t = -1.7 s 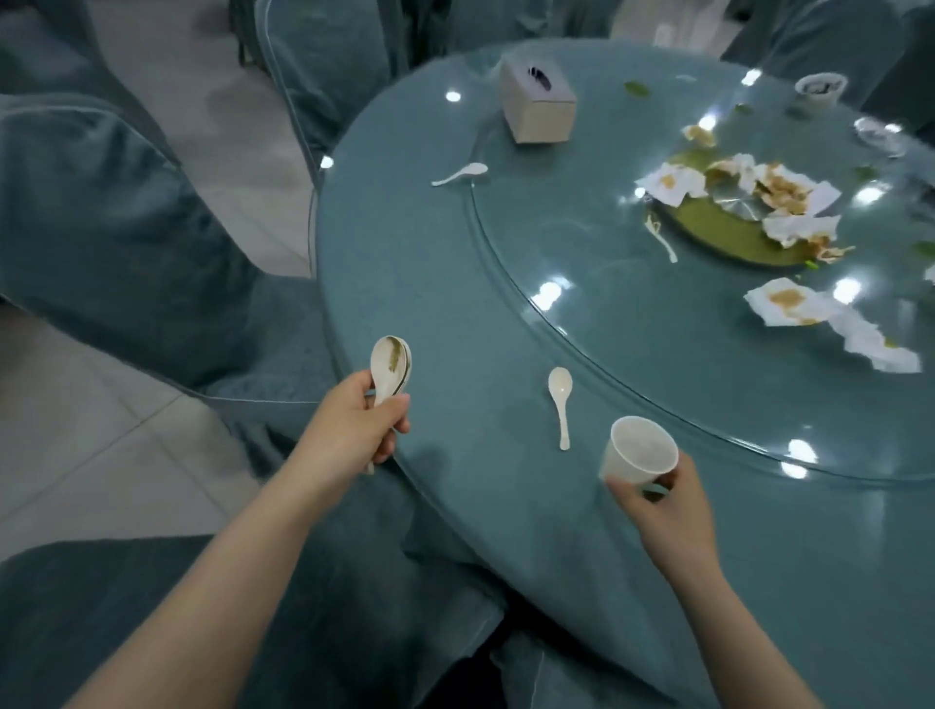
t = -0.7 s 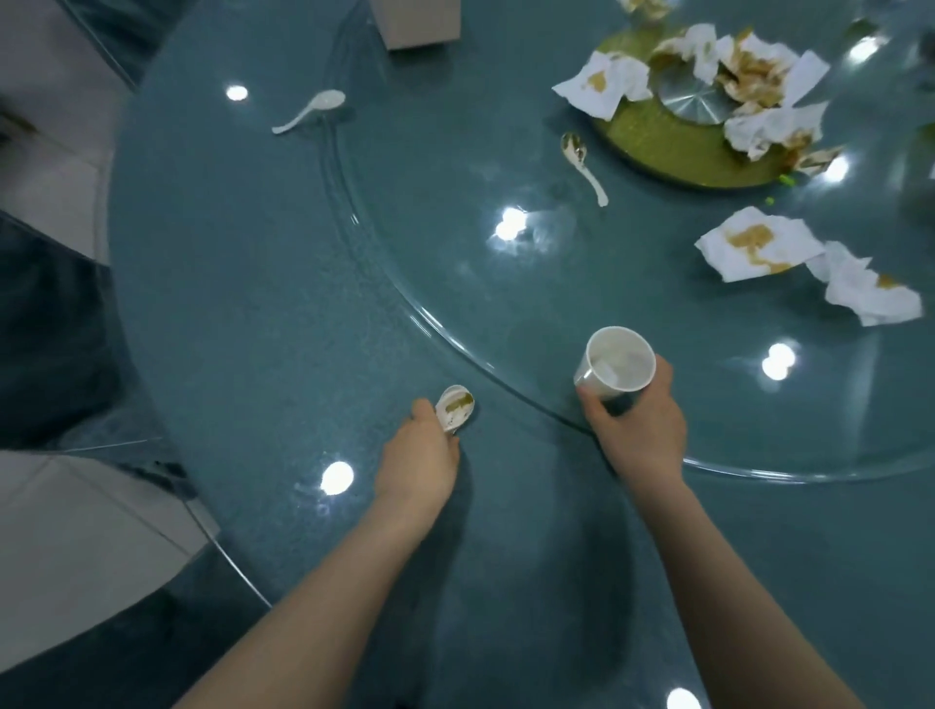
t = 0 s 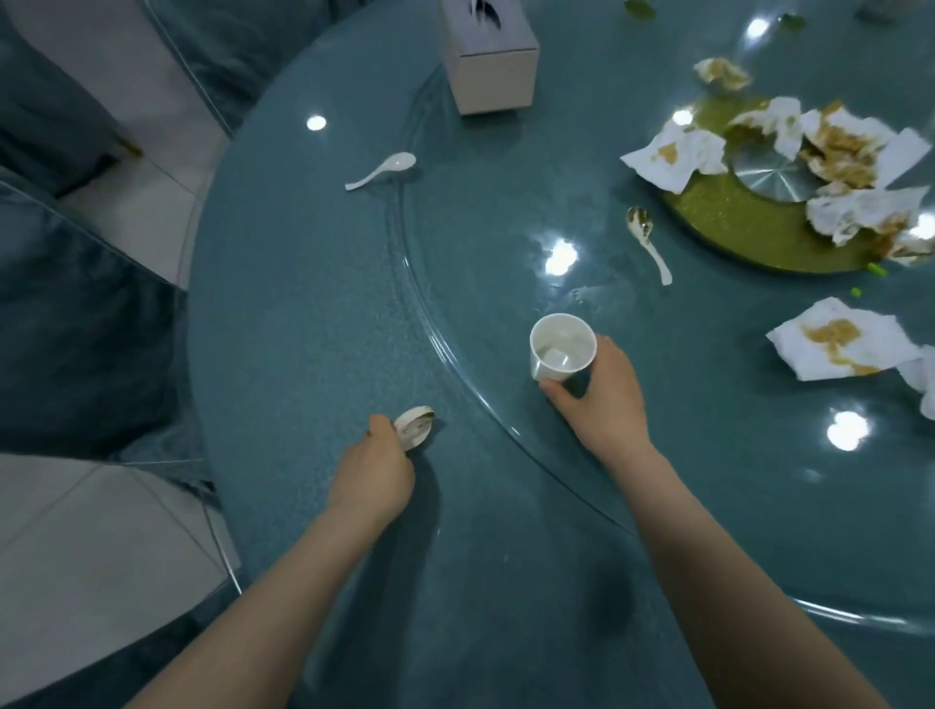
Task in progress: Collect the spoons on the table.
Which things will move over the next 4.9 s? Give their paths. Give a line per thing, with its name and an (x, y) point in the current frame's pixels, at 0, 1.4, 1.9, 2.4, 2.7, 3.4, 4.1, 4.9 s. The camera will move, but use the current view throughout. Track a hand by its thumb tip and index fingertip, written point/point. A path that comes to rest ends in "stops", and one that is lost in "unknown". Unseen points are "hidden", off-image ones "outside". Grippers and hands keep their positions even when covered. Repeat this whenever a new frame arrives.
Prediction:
stack of white spoons: (409, 431) (364, 409) (281, 460) (248, 472) (248, 473) (220, 490) (229, 492) (52, 581)
small white cup: (561, 349) (561, 348) (561, 348) (561, 348) (561, 348) (561, 348) (561, 348) (510, 363)
sauce-stained white spoon: (649, 241) (627, 319) (379, 431) (273, 488) (263, 490) hidden hidden hidden
left hand: (388, 451)/(388, 441) (386, 421)/(380, 418) (316, 461)/(297, 477) (248, 484)/(251, 484) (246, 474)/(243, 469) (236, 490)/(266, 504) (269, 468)/(276, 474) (112, 545)/(97, 556)
right hand: (542, 383)/(568, 344) (635, 369)/(628, 348) (378, 505)/(384, 485) (270, 556)/(262, 526) (255, 572)/(234, 550) (237, 554)/(216, 550) (439, 460)/(431, 436) (472, 382)/(519, 359)

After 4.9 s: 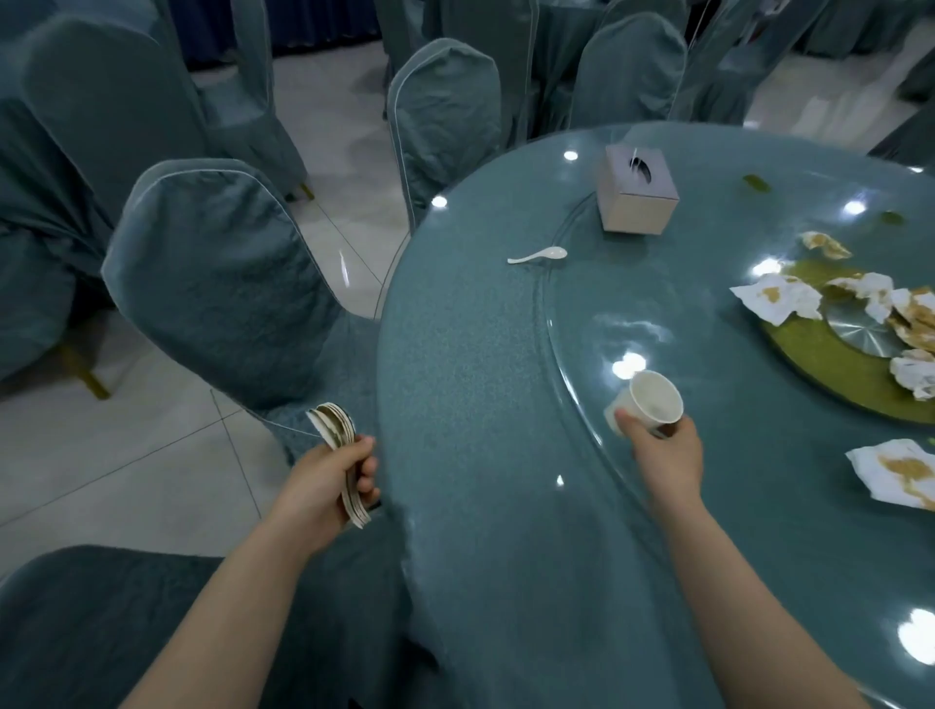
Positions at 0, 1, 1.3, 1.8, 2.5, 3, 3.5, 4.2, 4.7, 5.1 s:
stack of white spoons: (342, 450) outside outside outside outside (34, 22) (250, 5) (405, 27) (484, 51) (535, 79)
small white cup: (647, 403) outside outside outside outside (49, 25) (235, 10) (331, 22) (441, 68) (504, 105)
left hand: (373, 442)/(371, 444) outside outside outside outside (47, 23)/(55, 33) (258, 13)/(249, 13) (406, 32)/(403, 32) (485, 60)/(481, 56) (537, 87)/(533, 86)
right hand: (616, 410)/(647, 407) outside outside outside outside (133, 100)/(145, 79) (292, 91)/(310, 78) (369, 124)/(376, 124) (464, 166)/(472, 173) (506, 209)/(520, 205)

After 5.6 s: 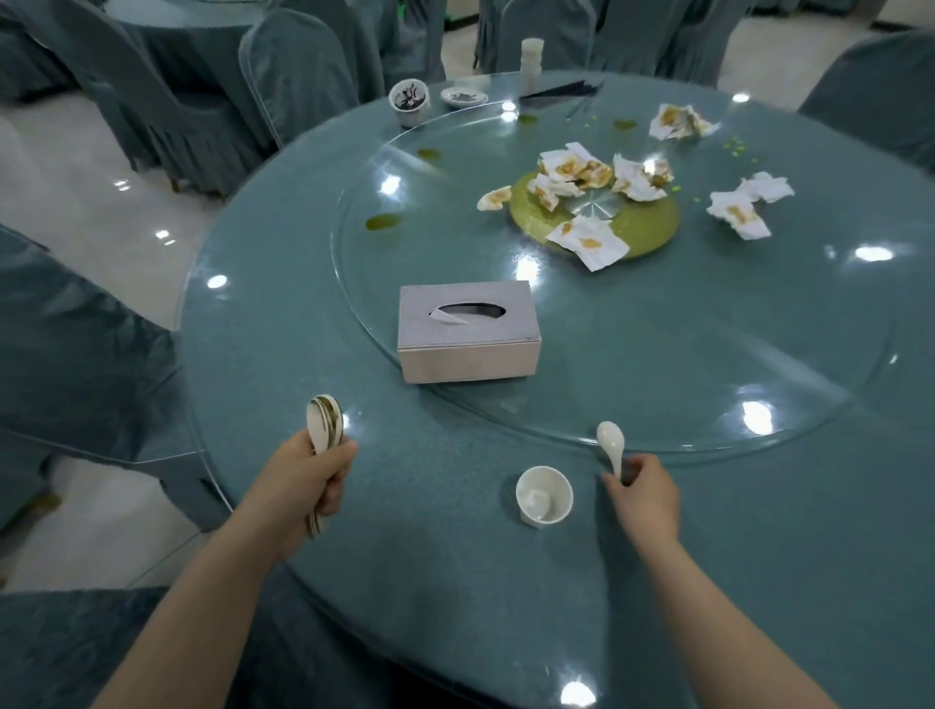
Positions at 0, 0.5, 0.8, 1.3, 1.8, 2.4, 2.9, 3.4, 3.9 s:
stack of white spoons: (323, 443) (364, 436) (399, 441) (409, 446) (375, 449) outside hidden hidden outside
small white cup: (544, 497) (544, 497) (544, 497) (544, 497) (529, 492) (241, 575) hidden hidden outside
white ceramic spoon: (614, 449) (523, 413) (432, 425) (423, 443) hidden hidden hidden hidden hidden
left hand: (354, 447)/(343, 454) (391, 423)/(393, 427) (425, 424)/(437, 423) (432, 430)/(454, 435) (395, 425)/(408, 430) outside unknown
right hand: (608, 476)/(621, 471) (517, 450)/(511, 439) (431, 471)/(418, 450) (411, 481)/(402, 464) (508, 497)/(531, 433) (277, 527)/(278, 484) outside outside outside

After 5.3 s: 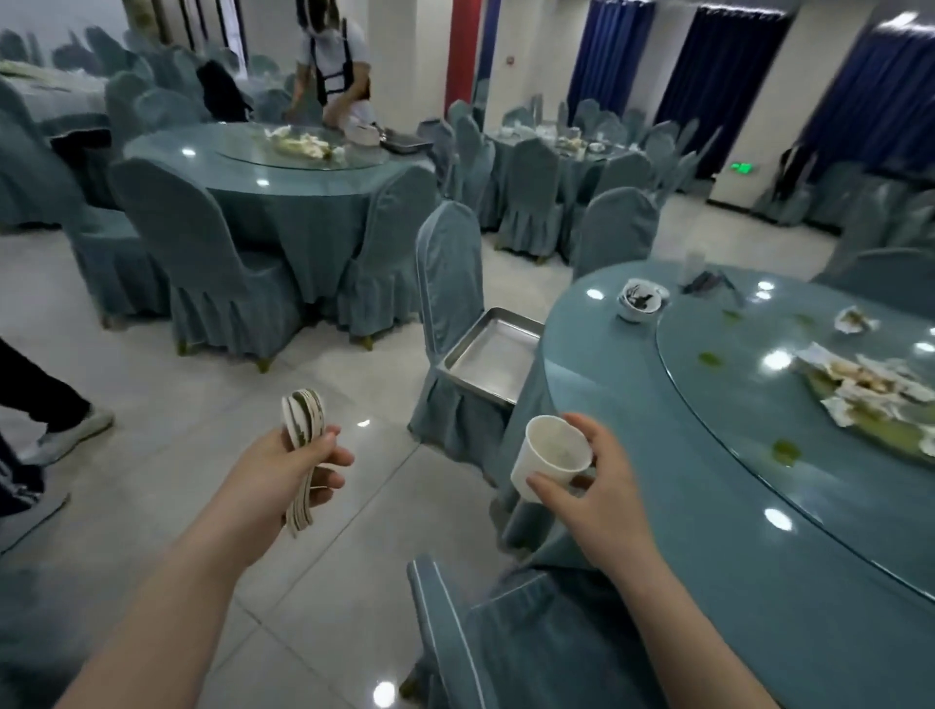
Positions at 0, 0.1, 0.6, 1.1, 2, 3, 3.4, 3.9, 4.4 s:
stack of white spoons: (304, 443) (330, 396) (369, 274) (448, 222) (562, 215) (603, 273) (614, 293) stops
small white cup: (551, 458) (531, 409) (488, 291) (548, 263) (616, 249) (647, 287) (657, 289) (657, 278) (672, 220)
left hand: (335, 427)/(342, 428) (356, 387)/(363, 387) (387, 276)/(391, 278) (460, 228)/(462, 231) (576, 229)/(563, 226) (602, 284)/(600, 282) (609, 300)/(608, 298) (610, 304)/(612, 299) (625, 276)/(626, 271)
right hand: (529, 480)/(559, 416) (515, 437)/(547, 381) (489, 324)/(518, 288) (548, 292)/(573, 266) (614, 276)/(642, 263) (636, 318)/(662, 316) (641, 322)/(666, 320) (641, 316)/(667, 311) (662, 255)/(685, 251)

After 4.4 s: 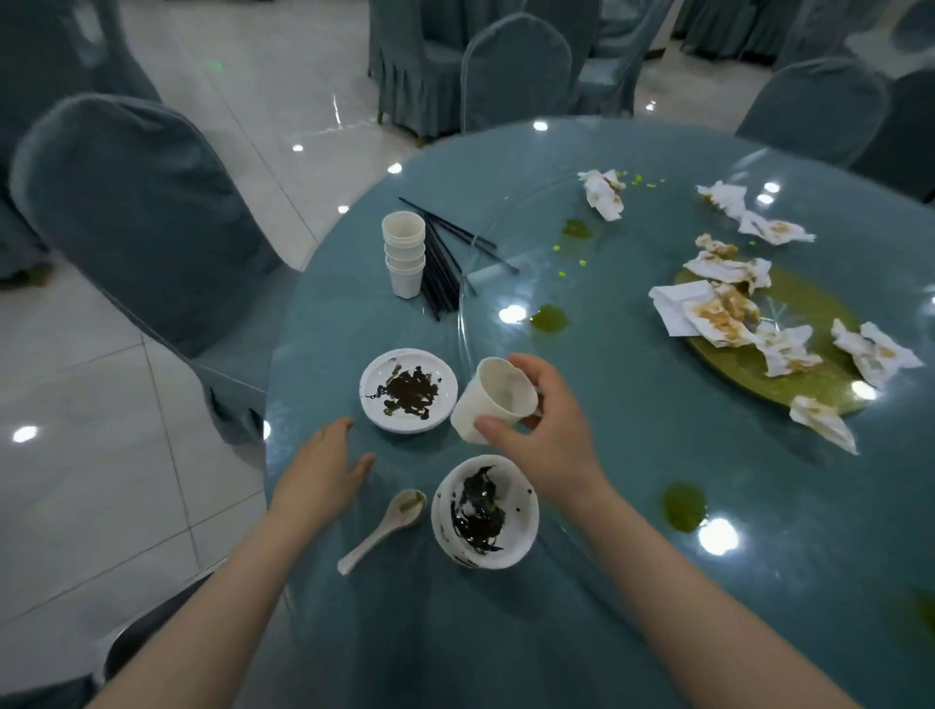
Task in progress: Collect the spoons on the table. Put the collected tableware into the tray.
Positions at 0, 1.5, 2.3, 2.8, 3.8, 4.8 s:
small white cup: (494, 399) (400, 218) stops
stainless steel tray: (153, 629) (153, 629) (153, 629) (153, 629) outside outside
left hand: (372, 451)/(347, 418) (364, 445)/(326, 374) outside outside outside outside
right hand: (475, 427)/(503, 366) (387, 274)/(404, 231) outside outside outside outside

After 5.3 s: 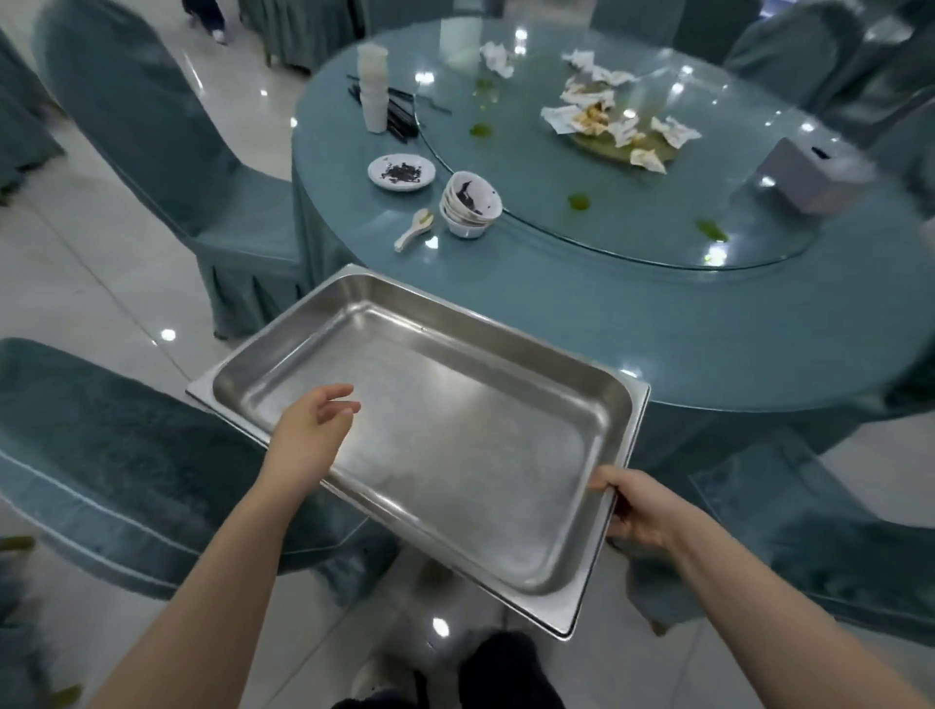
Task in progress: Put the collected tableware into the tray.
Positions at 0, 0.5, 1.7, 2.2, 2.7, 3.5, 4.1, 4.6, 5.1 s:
stainless steel tray: (435, 439) (545, 396) (705, 335) (707, 335) (719, 346) stops
stack of dirty white bowls: (469, 205) (469, 205) (469, 205) (469, 205) (469, 205) (469, 205) (478, 213) (592, 218) (629, 269)
left hand: (346, 411)/(355, 387) (469, 398)/(423, 364) (687, 368)/(656, 363) (693, 346)/(675, 362) (602, 282)/(607, 283) (419, 224)/(428, 216) (406, 239)/(415, 236) (480, 239)/(492, 233) (518, 248)/(529, 245)
right hand: (587, 492)/(583, 488) (727, 443)/(725, 439) (765, 416)/(752, 395) (790, 393)/(770, 392) (704, 329)/(695, 314) (517, 235)/(518, 246) (497, 228)/(488, 226) (604, 244)/(594, 239) (643, 293)/(635, 289)

